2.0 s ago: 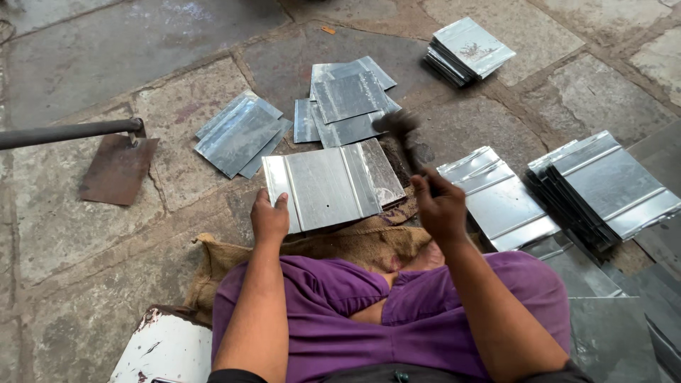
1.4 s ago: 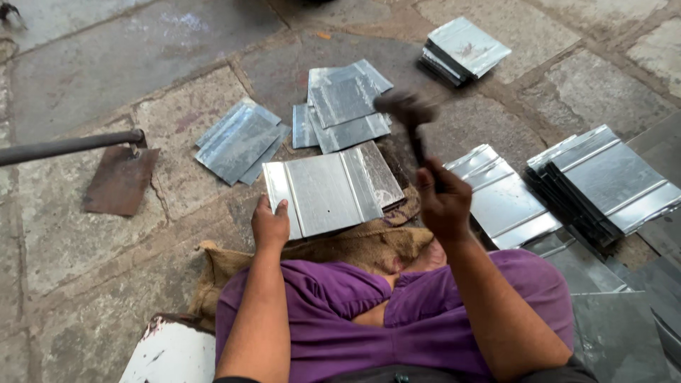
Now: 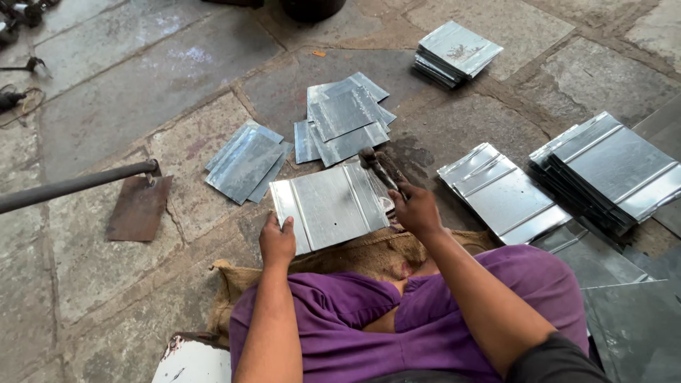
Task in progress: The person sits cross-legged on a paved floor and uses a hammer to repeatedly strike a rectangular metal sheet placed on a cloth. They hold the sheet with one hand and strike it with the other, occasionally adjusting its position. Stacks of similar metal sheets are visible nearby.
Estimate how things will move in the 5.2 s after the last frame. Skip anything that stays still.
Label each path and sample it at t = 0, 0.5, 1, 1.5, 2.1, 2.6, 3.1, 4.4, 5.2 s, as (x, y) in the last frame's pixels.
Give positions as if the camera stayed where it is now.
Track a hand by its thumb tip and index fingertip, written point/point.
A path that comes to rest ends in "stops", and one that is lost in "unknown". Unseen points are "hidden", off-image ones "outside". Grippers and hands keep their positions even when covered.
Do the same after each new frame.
ribbed rectangular metal sheet: (329, 207) (329, 206) (329, 202) (325, 201) (325, 199) (325, 200) (323, 196) (303, 188) (298, 192)
hammer: (385, 177) (389, 165) (395, 174) (406, 166) (392, 190) (404, 181) (407, 190) (408, 209) (399, 210)
left hand: (290, 216)/(284, 214) (289, 215)/(286, 214) (287, 212)/(285, 211) (285, 213)/(284, 216) (286, 211)/(285, 215) (284, 207)/(284, 213) (284, 209)/(285, 213) (260, 210)/(267, 213) (256, 217)/(261, 216)
right hand: (389, 188)/(393, 181) (393, 181)/(397, 185) (403, 196)/(405, 193) (411, 189)/(413, 185) (400, 204)/(406, 198) (410, 201)/(410, 199) (412, 211)/(411, 205) (406, 221)/(412, 210) (398, 218)/(410, 194)

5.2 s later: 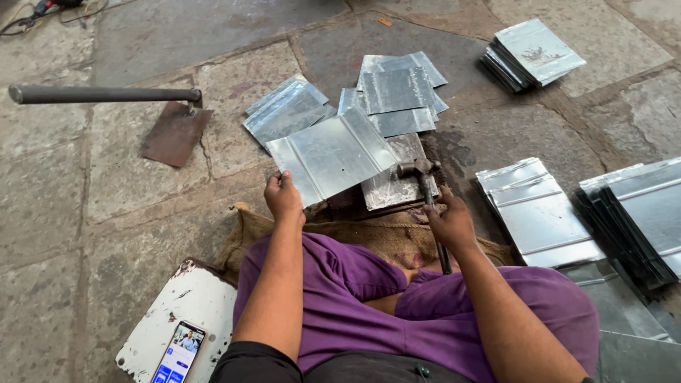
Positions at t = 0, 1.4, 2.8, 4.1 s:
ribbed rectangular metal sheet: (332, 156) (365, 156) (358, 151) (362, 150)
hammer: (429, 199) (448, 188) (672, 179) (649, 194)
left hand: (286, 171)/(290, 172) (341, 179)/(314, 173) (338, 167)/(316, 162) (341, 165)/(319, 159)
right hand: (426, 207)/(444, 185) (444, 196)/(442, 197) outside (665, 212)/(615, 193)

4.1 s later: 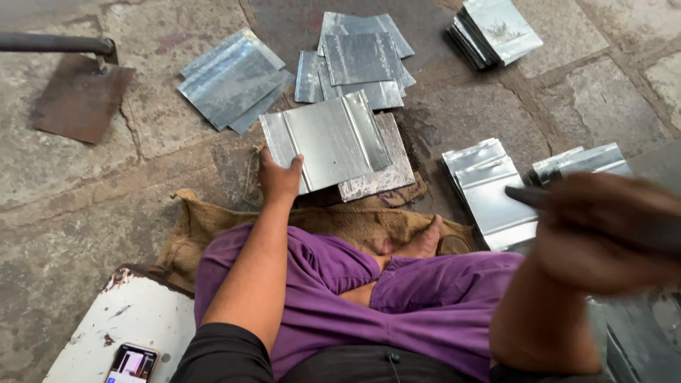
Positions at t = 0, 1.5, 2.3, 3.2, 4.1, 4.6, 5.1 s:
ribbed rectangular metal sheet: (325, 141) (341, 151) stops
hammer: (628, 226) (535, 228) (414, 174) (661, 168) (555, 225) outside (491, 119)
left hand: (300, 156)/(273, 147) (318, 159)/(285, 151) (320, 160)/(286, 150) (320, 162)/(284, 150) (324, 163)/(291, 154) (321, 162)/(286, 151) (317, 161)/(289, 151)
right hand: (641, 244)/(598, 221) (464, 202)/(454, 207) (429, 189)/(426, 202) (643, 199)/(603, 177) (501, 202)/(488, 189) (642, 205)/(586, 185) (478, 170)/(473, 175)

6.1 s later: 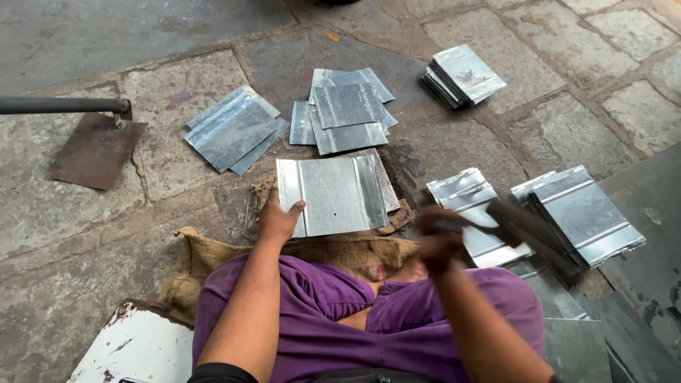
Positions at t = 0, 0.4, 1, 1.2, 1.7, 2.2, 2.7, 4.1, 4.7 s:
ribbed rectangular metal sheet: (332, 196) (331, 194) (333, 197) (332, 198) (336, 199) (335, 200) (338, 201) (307, 159) (303, 191)
hammer: (490, 229) (548, 167) (446, 144) (622, 254) (432, 143) (386, 179) (395, 179) (459, 165) (474, 173)
left hand: (304, 202)/(280, 190) (304, 201)/(279, 189) (304, 202)/(273, 186) (304, 205)/(273, 181) (306, 204)/(277, 177) (305, 207)/(277, 182) (307, 209)/(282, 185) (269, 185)/(270, 177) (271, 208)/(262, 213)
right hand: (444, 221)/(429, 217) (504, 204)/(484, 207) (445, 187)/(437, 198) (555, 244)/(531, 207) (429, 185)/(423, 195) (398, 200)/(401, 214) (405, 203)/(405, 205) (453, 195)/(439, 189) (455, 192)/(447, 192)

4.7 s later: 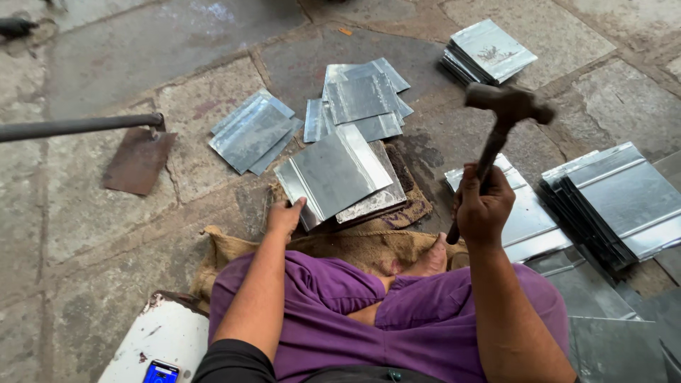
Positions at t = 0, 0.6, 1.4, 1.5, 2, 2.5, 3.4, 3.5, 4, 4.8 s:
ribbed rectangular metal sheet: (333, 177) (336, 170) (337, 170) (336, 169) (334, 170) (339, 183) (339, 189) stops
hammer: (493, 147) (590, 242) (405, 194) (429, 177) (398, 206) (567, 243) (416, 188) (472, 150) (398, 200) (458, 139)
left hand: (302, 195)/(297, 201) (311, 174)/(286, 172) (308, 174)/(286, 163) (308, 174)/(289, 164) (309, 177)/(293, 171) (310, 189)/(285, 186) (311, 192)/(290, 188) (312, 193)/(291, 192) stops
right hand: (471, 170)/(465, 169) (535, 237)/(532, 220) (409, 217)/(411, 207) (428, 204)/(432, 192) (412, 216)/(413, 204) (501, 234)/(504, 209) (413, 214)/(418, 206) (471, 190)/(474, 177) (411, 213)/(411, 202) (448, 182)/(450, 174)

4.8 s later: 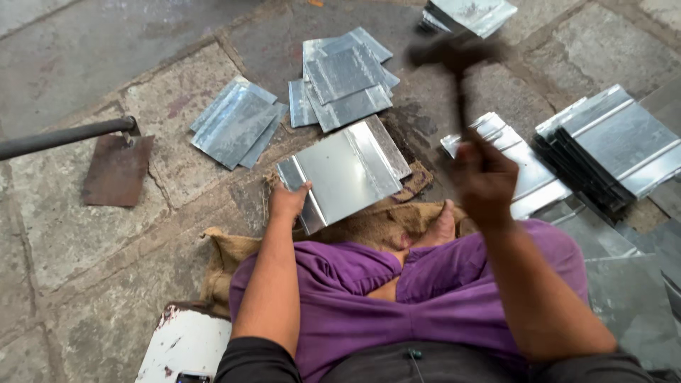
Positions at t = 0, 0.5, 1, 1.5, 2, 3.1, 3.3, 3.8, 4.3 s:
ribbed rectangular metal sheet: (339, 177) (341, 176) (340, 183) (342, 183) (342, 184) (343, 186) (343, 185) (332, 184) (299, 175)
hammer: (463, 104) (395, 161) (421, 160) (585, 159) (539, 79) (413, 115) (389, 139) (391, 142) (477, 92)
left hand: (310, 183)/(292, 186) (310, 184)/(295, 186) (311, 189)/(294, 191) (313, 191)/(295, 193) (313, 191)/(293, 194) (315, 193)/(295, 196) (315, 192)/(297, 195) (301, 190)/(288, 192) (271, 152)/(267, 150)
right hand: (458, 151)/(458, 142) (405, 190)/(405, 181) (409, 188)/(411, 179) (457, 166)/(459, 148) (497, 139)/(487, 113) (412, 154)/(413, 147) (397, 162)/(395, 157) (395, 158)/(400, 155) (462, 128)/(457, 128)

